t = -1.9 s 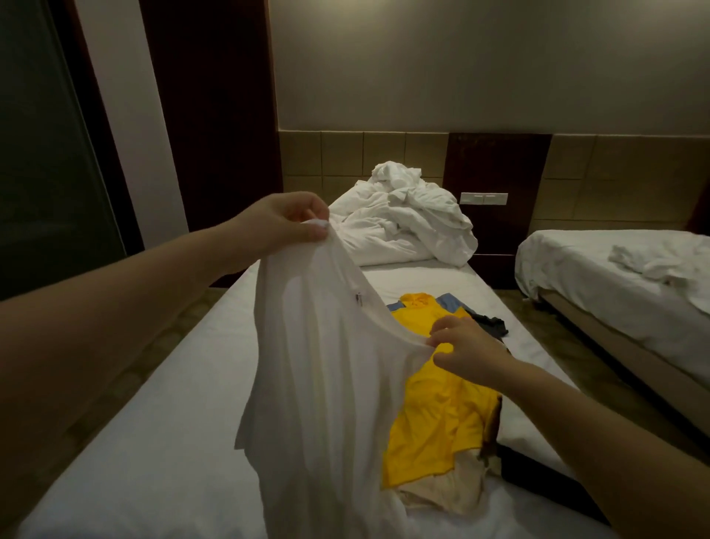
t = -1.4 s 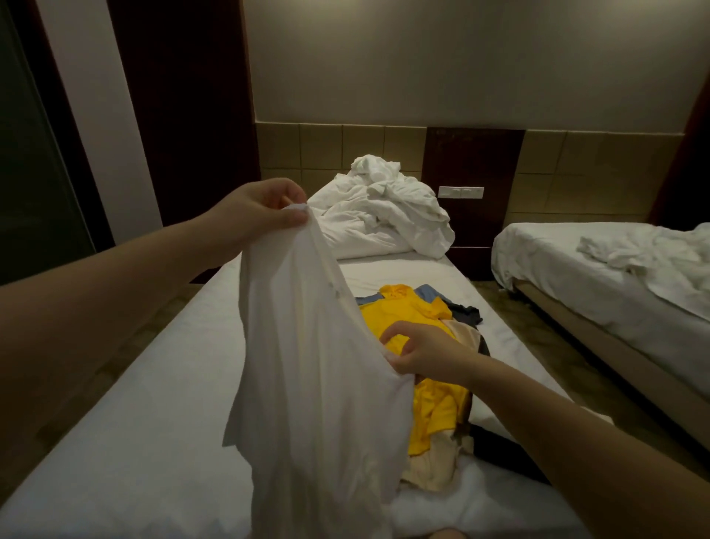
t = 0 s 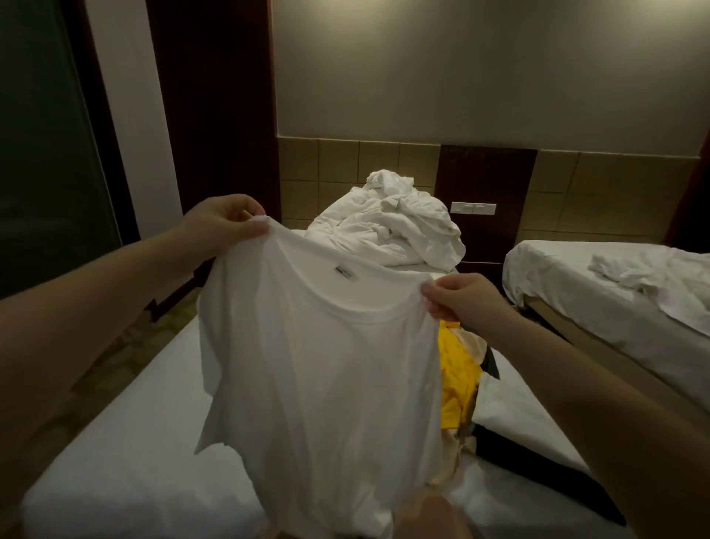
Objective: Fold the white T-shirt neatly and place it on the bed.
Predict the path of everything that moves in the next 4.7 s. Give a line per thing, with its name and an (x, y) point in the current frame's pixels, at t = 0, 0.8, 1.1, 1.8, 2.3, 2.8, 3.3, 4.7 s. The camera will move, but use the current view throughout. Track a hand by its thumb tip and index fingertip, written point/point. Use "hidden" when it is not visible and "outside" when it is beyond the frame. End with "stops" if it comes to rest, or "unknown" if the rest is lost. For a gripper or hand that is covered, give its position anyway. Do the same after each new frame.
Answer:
white T-shirt: (327, 395) (370, 352) (387, 323) (307, 320) (306, 331) (306, 336) (346, 335) (395, 305)
left hand: (271, 218)/(273, 218) (306, 200)/(305, 210) (315, 187)/(307, 208) (340, 169)/(342, 179) (326, 154)/(327, 163) (323, 159)/(323, 168) (272, 197)/(276, 207) (325, 183)/(316, 195)
right hand: (421, 283)/(418, 294) (487, 191)/(481, 192) (475, 188)/(473, 193) (358, 299)/(355, 290) (341, 319)/(343, 327) (346, 318)/(339, 331) (413, 242)/(414, 250) (488, 157)/(484, 162)

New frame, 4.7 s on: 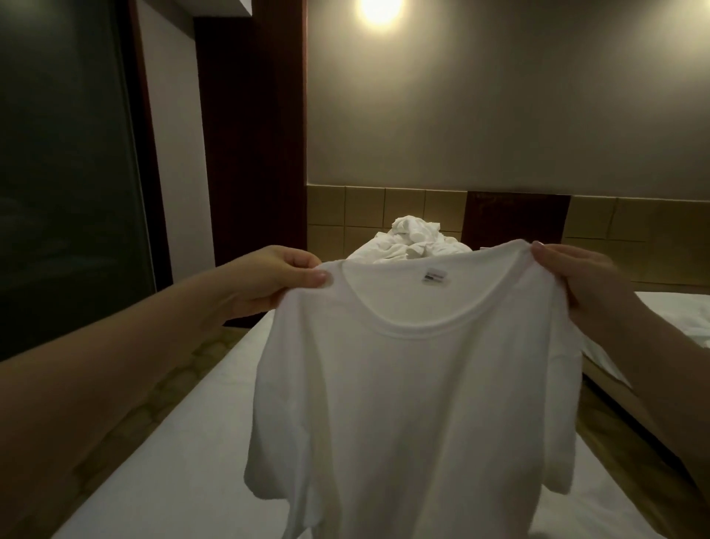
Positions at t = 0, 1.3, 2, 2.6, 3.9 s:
white T-shirt: (422, 422) outside (408, 455) (446, 404) (448, 418)
left hand: (343, 281)/(333, 287) (396, 421)/(418, 413) (409, 311)/(414, 294) (435, 276)/(447, 232) (381, 326)/(401, 331)
right hand: (527, 246)/(523, 251) (399, 410)/(388, 431) (421, 264)/(426, 267) (446, 168)/(452, 177) (460, 251)/(460, 260)

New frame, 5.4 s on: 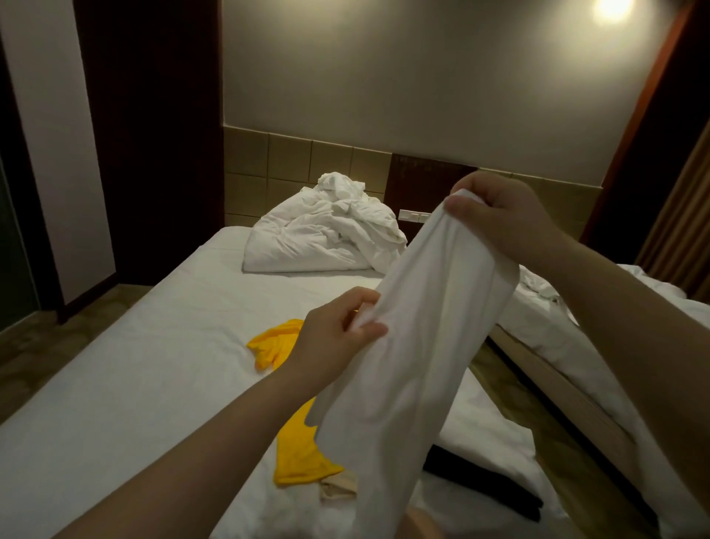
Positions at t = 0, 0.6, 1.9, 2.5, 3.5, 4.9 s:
white T-shirt: (410, 361) (419, 369) (362, 298) (358, 310) (376, 316) (337, 326)
left hand: (387, 327)/(383, 308) (391, 369)/(359, 373) (284, 197)/(263, 211) (253, 185)/(247, 193) (245, 199)/(245, 212) (208, 138)/(217, 159)
right hand: (443, 194)/(442, 199) (443, 197)/(446, 204) (441, 149)/(447, 168) (417, 148)/(421, 158) (435, 185)/(424, 175) (459, 150)/(447, 175)

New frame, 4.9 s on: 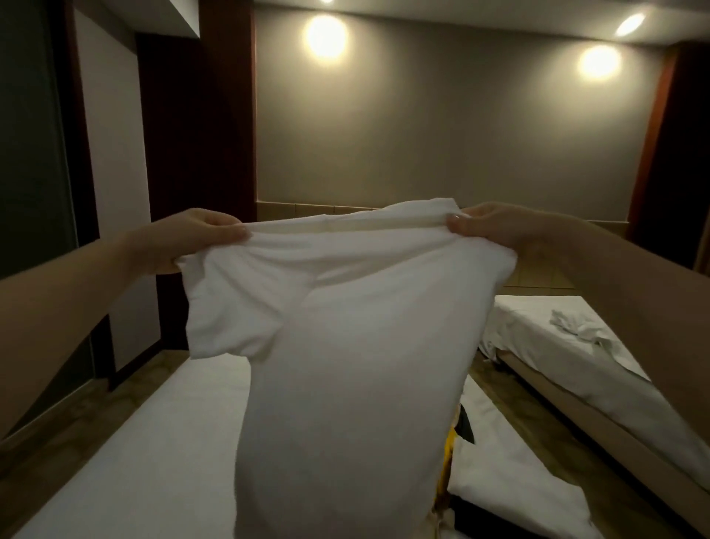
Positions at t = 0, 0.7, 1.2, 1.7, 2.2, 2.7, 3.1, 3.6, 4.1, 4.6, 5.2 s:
white T-shirt: (355, 372) (363, 340) (381, 219) (365, 443) outside outside outside outside outside outside outside
left hand: (254, 238)/(257, 246) (282, 250)/(278, 257) (313, 159)/(311, 163) (255, 435)/(254, 435) outside outside outside outside outside outside outside
right hand: (442, 222)/(438, 241) (398, 220)/(404, 236) (431, 134)/(439, 143) (434, 416)/(432, 419) outside outside outside outside outside outside outside

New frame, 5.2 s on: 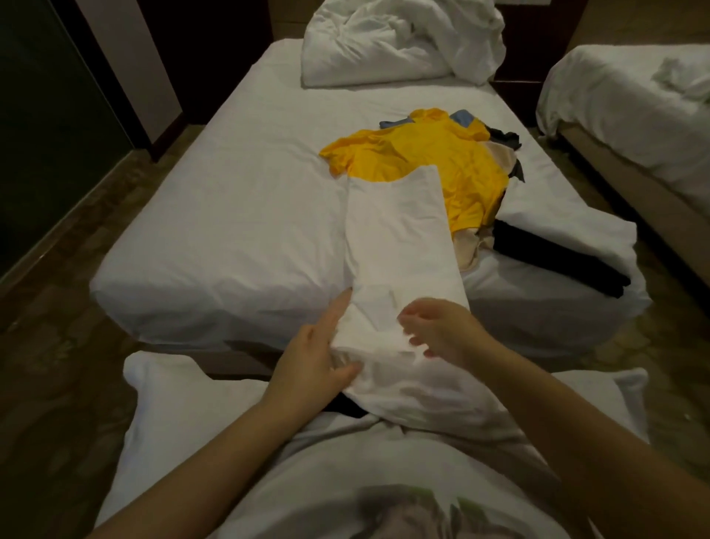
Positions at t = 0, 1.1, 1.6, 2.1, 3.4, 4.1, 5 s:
white T-shirt: (399, 291) (403, 297) (407, 294) (411, 307) (403, 214) (396, 241) (400, 228)
left hand: (364, 362)/(349, 297) (373, 355)/(366, 354) (369, 362)/(366, 351) (349, 407)/(367, 366) (360, 188)/(371, 187) (361, 188)/(364, 189) (368, 270)/(349, 251)
right hand: (397, 317)/(393, 320) (393, 298)/(415, 277) (399, 318)/(406, 283) (466, 457)/(432, 384) (441, 161)/(449, 154) (429, 169)/(436, 165) (437, 271)/(449, 262)

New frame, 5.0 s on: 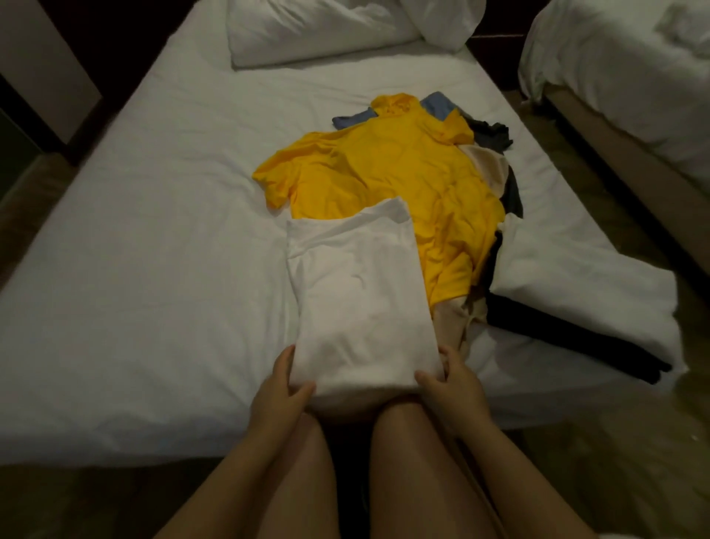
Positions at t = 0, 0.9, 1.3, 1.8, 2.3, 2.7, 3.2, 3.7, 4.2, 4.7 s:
white T-shirt: (361, 306) (350, 447) (346, 427) (348, 349) (350, 335) (351, 334) (366, 337) (564, 275) (583, 282) (570, 282)
left hand: (318, 383)/(292, 345) outside/(269, 495) (243, 494)/(249, 468) (253, 296)/(258, 290) (282, 274)/(281, 275) (313, 328)/(265, 320) (323, 338)/(296, 319) (519, 257)/(484, 231) (543, 246)/(511, 239) (531, 245)/(499, 236)
right hand: (416, 369)/(430, 345) outside/(435, 523) (447, 492)/(441, 460) (416, 291)/(419, 296) (410, 275)/(416, 282) (391, 305)/(422, 296) (427, 307)/(434, 317) (672, 254)/(694, 237) (662, 279)/(681, 262) (634, 283)/(660, 271)

